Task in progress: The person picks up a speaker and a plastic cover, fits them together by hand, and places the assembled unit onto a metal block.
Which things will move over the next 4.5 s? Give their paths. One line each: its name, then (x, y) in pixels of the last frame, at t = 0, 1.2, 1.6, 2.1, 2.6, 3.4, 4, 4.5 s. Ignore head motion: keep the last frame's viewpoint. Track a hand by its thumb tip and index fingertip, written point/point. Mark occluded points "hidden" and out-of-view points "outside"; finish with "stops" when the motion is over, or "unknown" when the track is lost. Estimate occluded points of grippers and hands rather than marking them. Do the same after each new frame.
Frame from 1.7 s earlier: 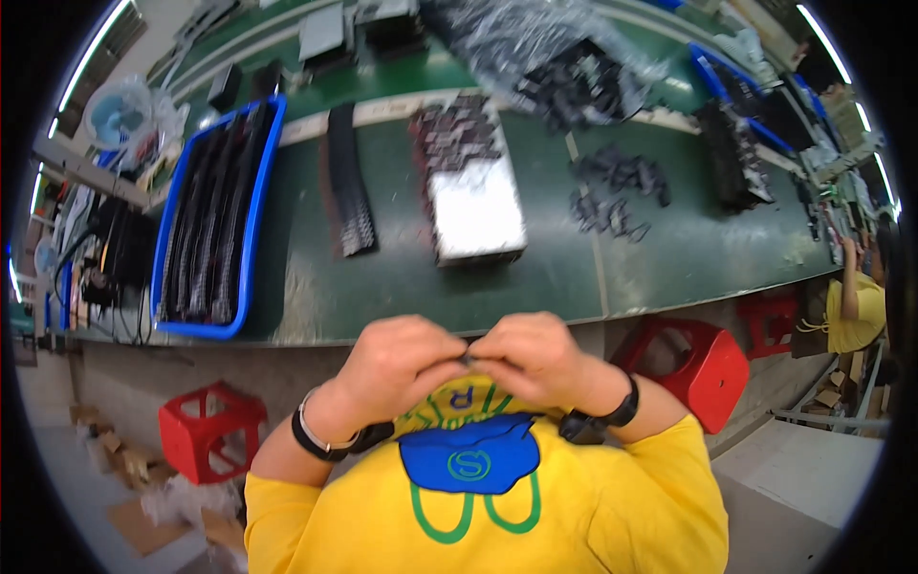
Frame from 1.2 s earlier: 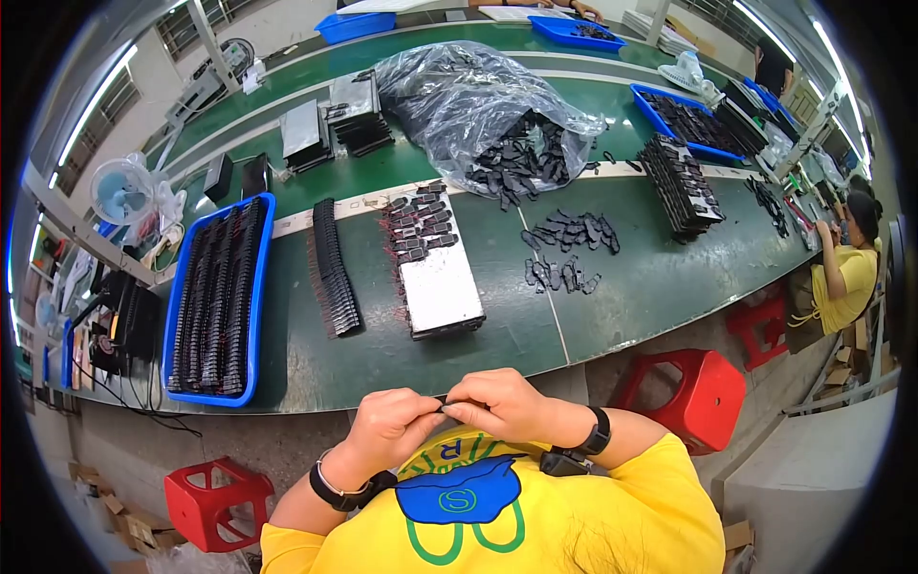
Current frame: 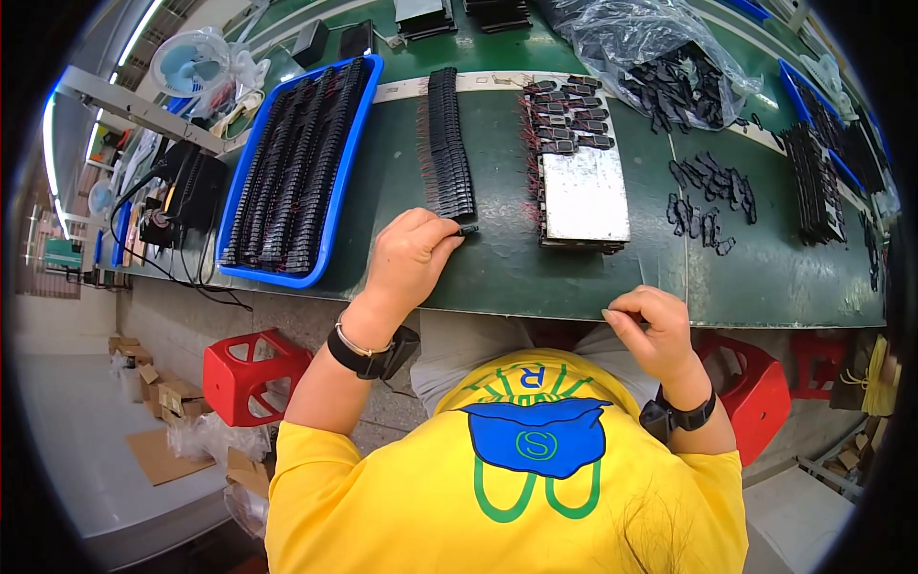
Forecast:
assembled black speaker unit: (466, 231) (549, 340) (548, 335) (508, 278) (461, 221) stops
small black speaker with red wires: (558, 148) (558, 148) (558, 148) (558, 148) (561, 146) (545, 275) (561, 310) (552, 313)
left hand: (456, 240)/(453, 232) (531, 346)/(536, 334) (526, 343)/(530, 331) (498, 293)/(499, 282) (456, 226)/(451, 216) (524, 269)/(532, 264) (541, 315)/(547, 302) (532, 315)/(542, 303)
right hand: (611, 315)/(618, 315) (542, 354)/(556, 336) (549, 345)/(560, 329) (560, 321)/(571, 306) (587, 157)/(586, 136) (562, 288)/(562, 266) (562, 323)/(563, 297) (562, 325)/(566, 306)

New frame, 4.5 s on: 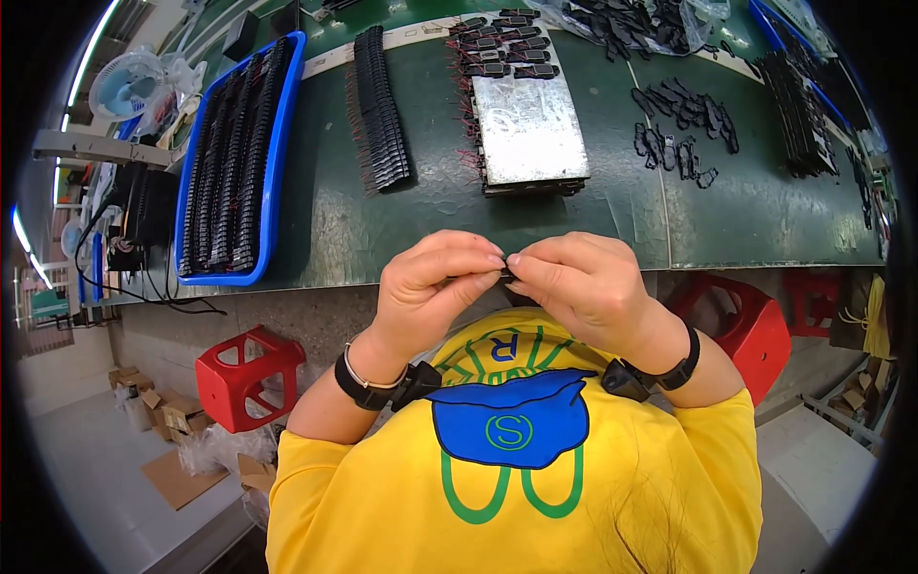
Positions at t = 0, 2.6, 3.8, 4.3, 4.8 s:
black plastic cover: hidden (653, 212) (517, 272) stops
right hand: (524, 284)/(522, 262) (665, 219)/(663, 199) (540, 286)/(532, 257) stops

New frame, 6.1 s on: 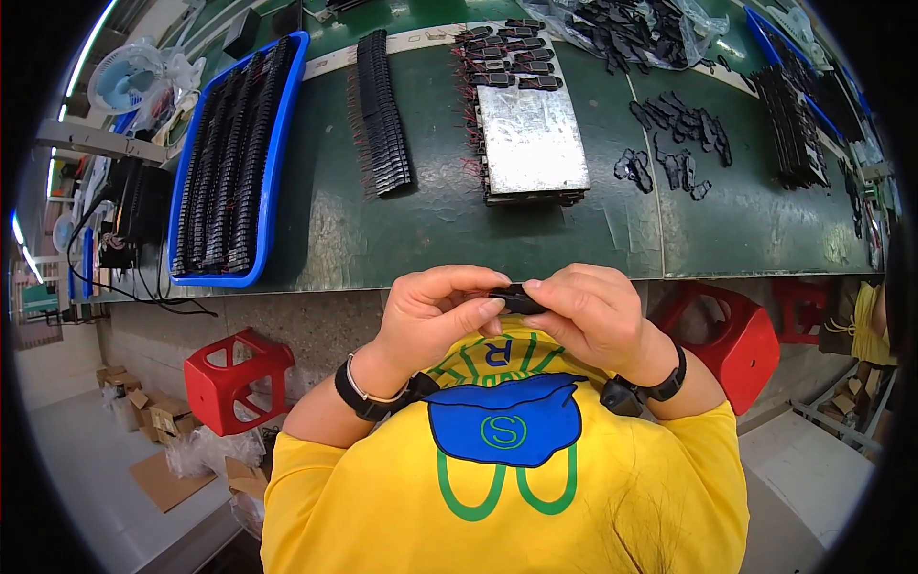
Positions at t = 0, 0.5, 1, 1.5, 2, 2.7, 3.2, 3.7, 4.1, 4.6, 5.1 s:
small black speaker with red wires: (512, 300) (510, 296) (508, 297) (510, 297) (510, 302) (526, 315) (531, 306) (527, 310) (410, 218) (398, 198) (398, 197)
black plastic cover: (521, 298) (515, 295) (515, 297) (514, 297) (513, 301) (528, 315) (534, 306) (528, 310) (414, 217) (402, 197) (399, 197)
small black speaker with red wires: (539, 83) (539, 83) (539, 83) (539, 83) (539, 83) (539, 83) (539, 83) (539, 83) (539, 83) (539, 83) (537, 163)
left hand: (488, 307)/(497, 282) (493, 309)/(502, 284) (480, 288)/(502, 278) (486, 296)/(505, 284) (493, 315)/(505, 293) (505, 324)/(509, 309) (502, 317)/(505, 302) (505, 314)/(512, 296) (413, 236)/(408, 224) (393, 205)/(382, 189) (456, 258)/(462, 239)
right hand: (527, 321)/(532, 287) (526, 311)/(532, 285) (527, 312)/(531, 285) (530, 312)/(529, 286) (530, 312)/(530, 288) (531, 331)/(530, 301) (532, 320)/(533, 297) (531, 321)/(536, 301) (535, 284)/(537, 261) (569, 108)/(574, 87) (556, 177)/(559, 148)

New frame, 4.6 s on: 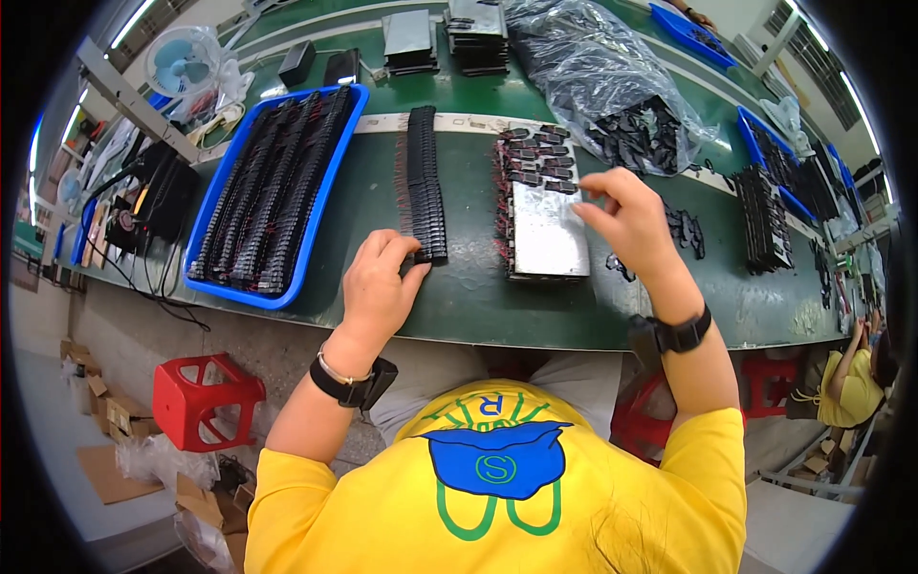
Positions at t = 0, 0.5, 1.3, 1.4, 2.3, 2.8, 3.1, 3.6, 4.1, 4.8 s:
small black speaker with red wires: (561, 187) (554, 252) (516, 332) (518, 334) (518, 336) (515, 346) (516, 349) (515, 352) (518, 337) (517, 345)
black plastic cover: hidden hidden (629, 267) (629, 267) (629, 267) (629, 267) (626, 262) (620, 296) (624, 292) (529, 347)
left hand: (422, 267)/(417, 251) (478, 319)/(483, 305) (499, 336)/(506, 325) (500, 339)/(508, 327) (501, 324)/(509, 332) (484, 331)/(493, 333) (483, 333)/(492, 336) (483, 337)/(491, 339) (488, 325)/(496, 331) (500, 330)/(512, 336)
right hand: (581, 209)/(587, 192) (564, 264)/(571, 242) (523, 344)/(524, 321) (524, 346)/(525, 325) (532, 349)/(532, 337) (584, 320)/(598, 296) (631, 279)/(636, 264) (625, 308)/(628, 290) (621, 308)/(625, 290) (542, 360)/(544, 341)

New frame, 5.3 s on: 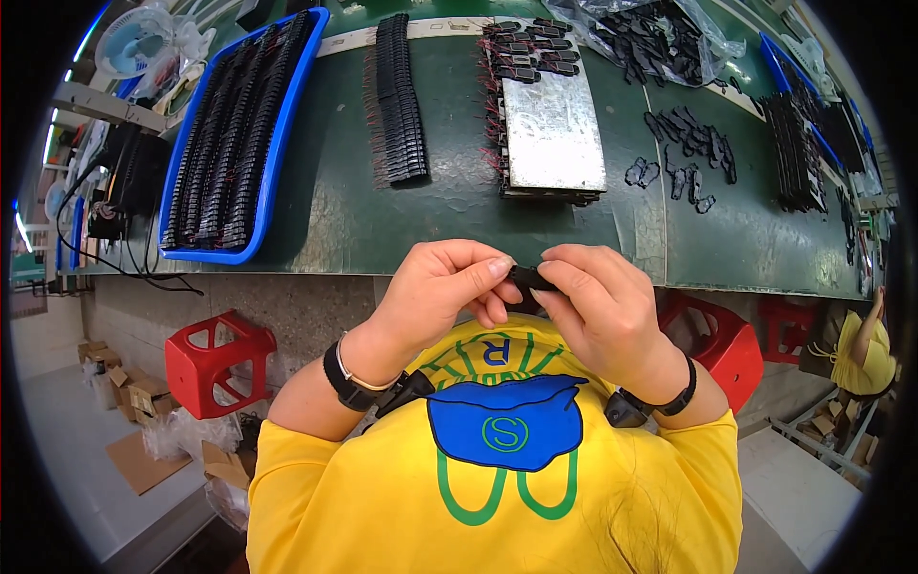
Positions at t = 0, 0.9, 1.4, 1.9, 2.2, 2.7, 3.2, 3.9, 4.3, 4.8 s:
small black speaker with red wires: (518, 276) (525, 283) (520, 286) (519, 290) (518, 296) (520, 283) (523, 284) (518, 291) (506, 276) (507, 288)
black plastic cover: (532, 278) (533, 283) (525, 286) (524, 290) (521, 296) (526, 283) (526, 284) (520, 291) (510, 277) (511, 288)
left hand: (498, 262)/(513, 266) (504, 270)/(515, 276) (504, 296)/(507, 279) (494, 298)/(497, 282) (497, 296)/(496, 285) (502, 290)/(500, 276) (496, 284)/(501, 268) (503, 302)/(510, 281) (480, 277)/(487, 260) (497, 293)/(490, 274)
right hand: (552, 293)/(553, 270) (549, 296)/(552, 277) (541, 296)/(547, 274) (529, 309)/(529, 278) (525, 304)/(533, 280) (530, 299)/(527, 268) (531, 292)/(523, 277) (528, 304)/(529, 285) (509, 301)/(515, 272) (511, 300)/(525, 282)

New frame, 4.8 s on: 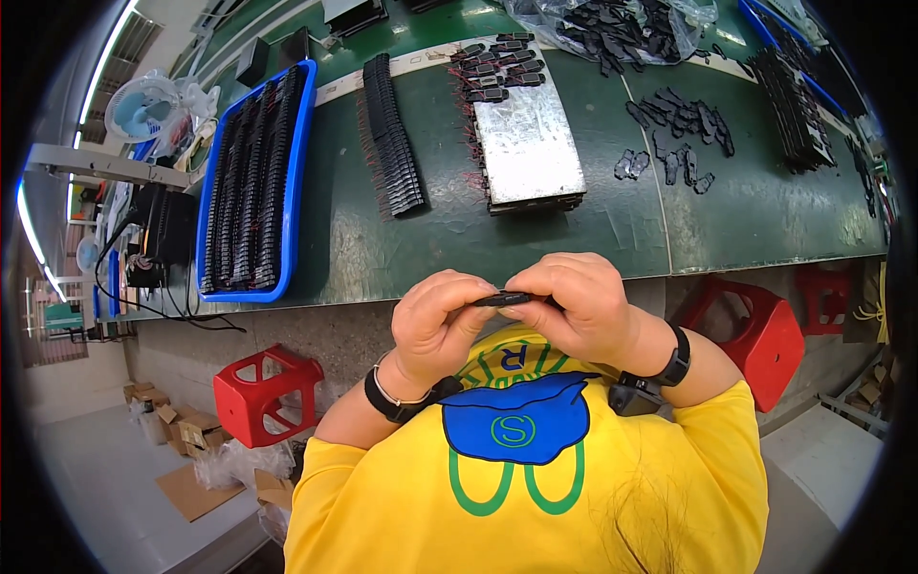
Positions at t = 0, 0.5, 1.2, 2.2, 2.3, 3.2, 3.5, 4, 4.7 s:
small black speaker with red wires: (503, 298) (508, 292) (510, 296) (411, 217) stops
black plastic cover: (506, 298) (511, 292) (511, 296) (413, 217) stops
small black speaker with red wires: (489, 95) (489, 95) (489, 95) (495, 97) (497, 97) (515, 267) (521, 279) (534, 286) (524, 279)
left hand: (497, 304)/(487, 288) (493, 303)/(492, 287) (492, 306)/(495, 292) (405, 240)/(385, 222) (410, 247)/(391, 226) (498, 262)/(504, 253) (509, 270)/(512, 263) (514, 294)/(517, 285) (506, 277)/(517, 271)
right hand: (508, 309)/(518, 291) (513, 312)/(521, 288) (509, 306)/(521, 292) (511, 106)/(511, 86) (513, 105)/(513, 87) (531, 283)/(529, 255) (538, 292)/(533, 271) (538, 293)/(533, 270) (551, 291)/(541, 283)

